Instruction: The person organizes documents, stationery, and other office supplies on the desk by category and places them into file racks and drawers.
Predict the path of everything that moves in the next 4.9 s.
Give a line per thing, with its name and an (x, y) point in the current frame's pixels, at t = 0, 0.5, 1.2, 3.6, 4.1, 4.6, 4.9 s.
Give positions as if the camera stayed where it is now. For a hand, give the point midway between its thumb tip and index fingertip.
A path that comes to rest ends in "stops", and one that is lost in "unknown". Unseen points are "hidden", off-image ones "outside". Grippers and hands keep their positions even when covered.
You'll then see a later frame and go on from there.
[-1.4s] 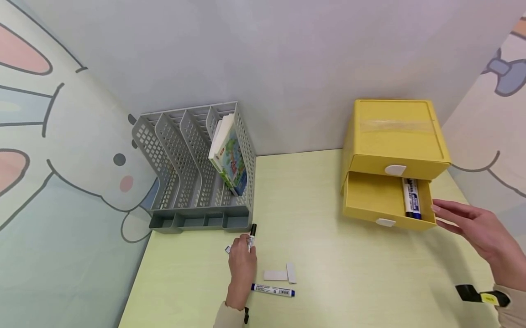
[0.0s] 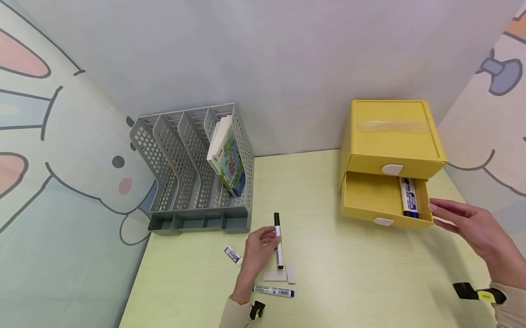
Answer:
black-capped white marker: (279, 241) (300, 229) (345, 212) hidden (400, 197) stops
left hand: (279, 236) (303, 224) (350, 206) unknown

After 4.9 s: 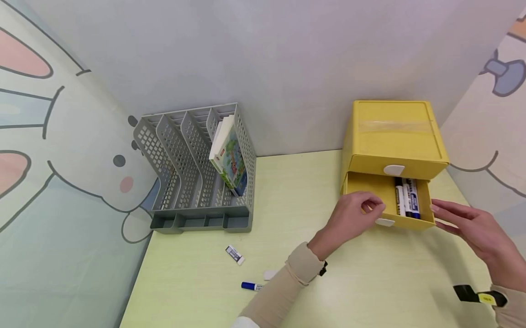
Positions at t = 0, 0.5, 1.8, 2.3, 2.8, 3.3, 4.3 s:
blue-capped white marker: (255, 287) (255, 287) (255, 287) (255, 287) (271, 293) (271, 294) (283, 279)
left hand: (388, 210) (366, 220) (303, 256) (288, 277) (282, 297) (281, 299) (291, 279)

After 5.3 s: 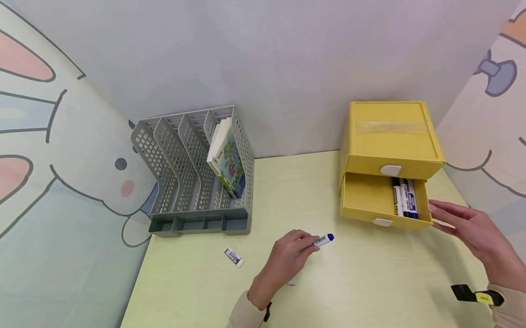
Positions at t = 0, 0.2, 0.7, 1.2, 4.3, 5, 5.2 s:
blue-capped white marker: (311, 247) (319, 239) (342, 226) (359, 218) (392, 196) stops
left hand: (321, 248) (330, 241) (352, 225) (373, 211) (396, 200) (391, 192) (388, 189)

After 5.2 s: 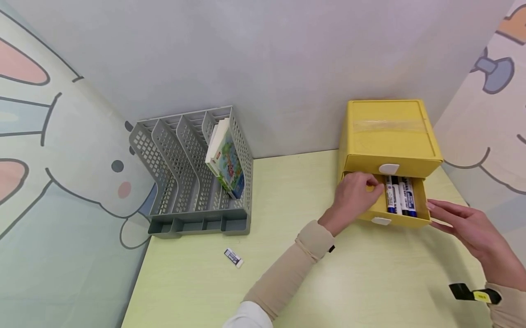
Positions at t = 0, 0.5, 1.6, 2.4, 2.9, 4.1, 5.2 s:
yellow drawer with white handle: (383, 200) (383, 200) (383, 200) (383, 200) (383, 200) (383, 192) (381, 184)
left hand: (386, 188) (383, 167) (381, 154) stops

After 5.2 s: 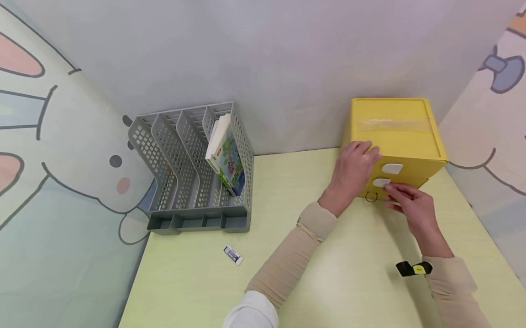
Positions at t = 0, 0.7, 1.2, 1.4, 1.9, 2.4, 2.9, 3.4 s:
yellow drawer with ring pull: (376, 195) (376, 195) (376, 195) (376, 195) (377, 202) (377, 210) stops
right hand: (391, 188) (391, 192) (378, 201) (378, 201) (382, 216) (379, 234) (381, 238) (400, 228)

